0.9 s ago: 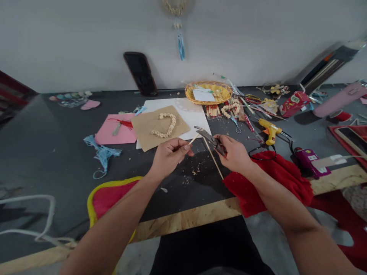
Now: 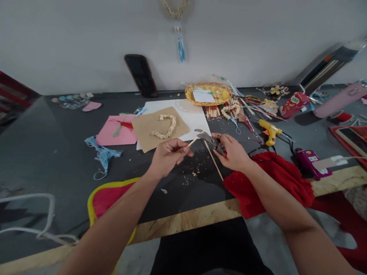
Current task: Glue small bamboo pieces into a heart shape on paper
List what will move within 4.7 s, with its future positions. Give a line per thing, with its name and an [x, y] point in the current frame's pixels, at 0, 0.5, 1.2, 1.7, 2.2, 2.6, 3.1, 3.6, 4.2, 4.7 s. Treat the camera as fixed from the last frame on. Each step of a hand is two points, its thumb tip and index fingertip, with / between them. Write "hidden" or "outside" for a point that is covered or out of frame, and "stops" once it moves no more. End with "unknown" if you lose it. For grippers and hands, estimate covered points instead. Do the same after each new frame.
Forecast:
pruning shears with red and white handles: [216, 144] [216, 145] [215, 144] [216, 145] [216, 145] [216, 145] [217, 145] [217, 145] [223, 140] [223, 136]
thin bamboo stick: [186, 148] [187, 150] [186, 148] [186, 150] [186, 148] [186, 151] [187, 149] [187, 151] [192, 153] [188, 150]
left hand: [193, 149]/[188, 149] [192, 150]/[187, 153] [192, 148]/[189, 151] [192, 148]/[188, 154] [192, 147]/[189, 149] [192, 148]/[187, 154] [194, 149]/[190, 149] [193, 150]/[189, 153] [197, 153]/[195, 157] [195, 149]/[192, 153]
right hand: [216, 152]/[211, 137] [216, 152]/[211, 141] [217, 151]/[212, 139] [220, 152]/[212, 141] [218, 152]/[212, 139] [219, 153]/[211, 142] [220, 152]/[213, 140] [220, 153]/[211, 141] [225, 146]/[218, 136] [219, 142]/[221, 132]

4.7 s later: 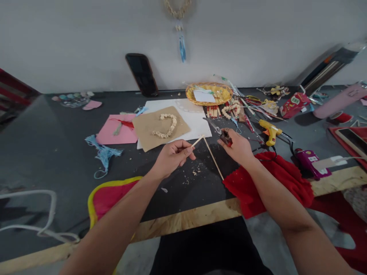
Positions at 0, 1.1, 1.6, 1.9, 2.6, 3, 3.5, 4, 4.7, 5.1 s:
thin bamboo stick: [189, 149] [165, 144] [166, 144] [166, 144] [167, 143] [169, 143] [167, 141] [170, 140] [174, 144] [175, 145]
left hand: [195, 148]/[193, 152] [167, 139]/[172, 137] [166, 139]/[173, 141] [166, 139]/[173, 141] [169, 139]/[173, 138] [170, 139]/[174, 138] [170, 137]/[173, 137] [172, 138]/[176, 136] [177, 139]/[183, 129] [178, 141]/[185, 130]
right hand: [220, 141]/[221, 132] [182, 102]/[181, 101] [172, 95]/[173, 96] unknown

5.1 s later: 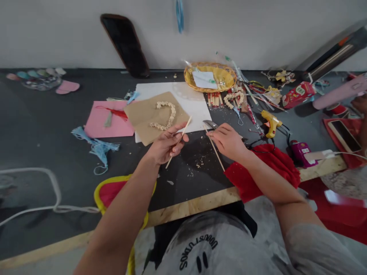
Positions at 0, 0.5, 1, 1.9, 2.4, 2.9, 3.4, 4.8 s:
thin bamboo stick: [179, 141] [178, 144] [178, 145] [177, 152] [175, 147] [179, 154] [183, 157] [184, 155]
left hand: [183, 137]/[188, 124] [183, 138]/[188, 124] [182, 139]/[189, 124] [187, 144]/[196, 131] [182, 138]/[190, 125] [188, 147]/[197, 134] [193, 152]/[203, 136] [195, 148]/[203, 138]
right hand: [211, 138]/[206, 138] [203, 165]/[201, 163] [209, 146]/[207, 147] [206, 141]/[204, 140] [194, 164]/[199, 161] [199, 152]/[199, 154] [207, 139]/[206, 141] [208, 141]/[204, 139]

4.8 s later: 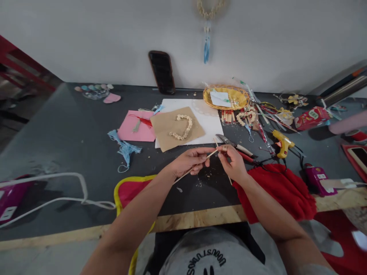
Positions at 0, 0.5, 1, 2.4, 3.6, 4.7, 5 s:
thin bamboo stick: [197, 164] [212, 161] [236, 114] [220, 107] [196, 113] [200, 117] [222, 154]
left hand: [208, 159]/[216, 151] [212, 163]/[212, 163] [206, 168]/[214, 164] [194, 141]/[201, 138] [180, 137]/[187, 137] [179, 133]/[185, 131] [194, 134]/[197, 134]
right hand: [220, 153]/[216, 151] [227, 150]/[225, 151] [215, 125]/[214, 127] [213, 110]/[211, 112] [193, 126]/[191, 125] [192, 124]/[191, 123] [196, 135]/[195, 138]

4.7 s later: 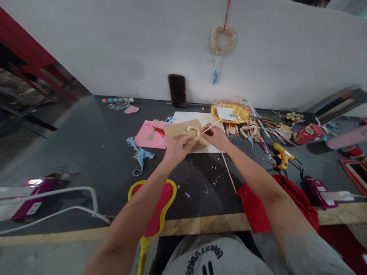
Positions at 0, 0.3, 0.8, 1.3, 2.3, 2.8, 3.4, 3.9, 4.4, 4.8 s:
pruning shears with red and white handles: [239, 154] [239, 154] [239, 154] [240, 159] [256, 140] [259, 124] [223, 140] [220, 142] [216, 142] [216, 146]
thin bamboo stick: [209, 128] [230, 161] [217, 173] [205, 144] [178, 135] [206, 128] [197, 121] [200, 125] [195, 130] [196, 130]
left hand: [191, 142]/[195, 140] [207, 143]/[208, 143] [207, 147]/[206, 150] [207, 145]/[207, 147] [178, 111]/[180, 117] [206, 130]/[206, 130] [200, 121]/[201, 127] [203, 124]/[203, 129] [203, 128]/[205, 134] [204, 130]/[205, 138]
right hand: [202, 135]/[201, 134] [208, 144]/[207, 146] [219, 156]/[214, 154] [252, 165]/[248, 164] [260, 150]/[258, 148] [256, 147]/[256, 139] [234, 148]/[225, 143] [233, 149]/[224, 143] [234, 149]/[222, 144] [230, 154]/[221, 136]

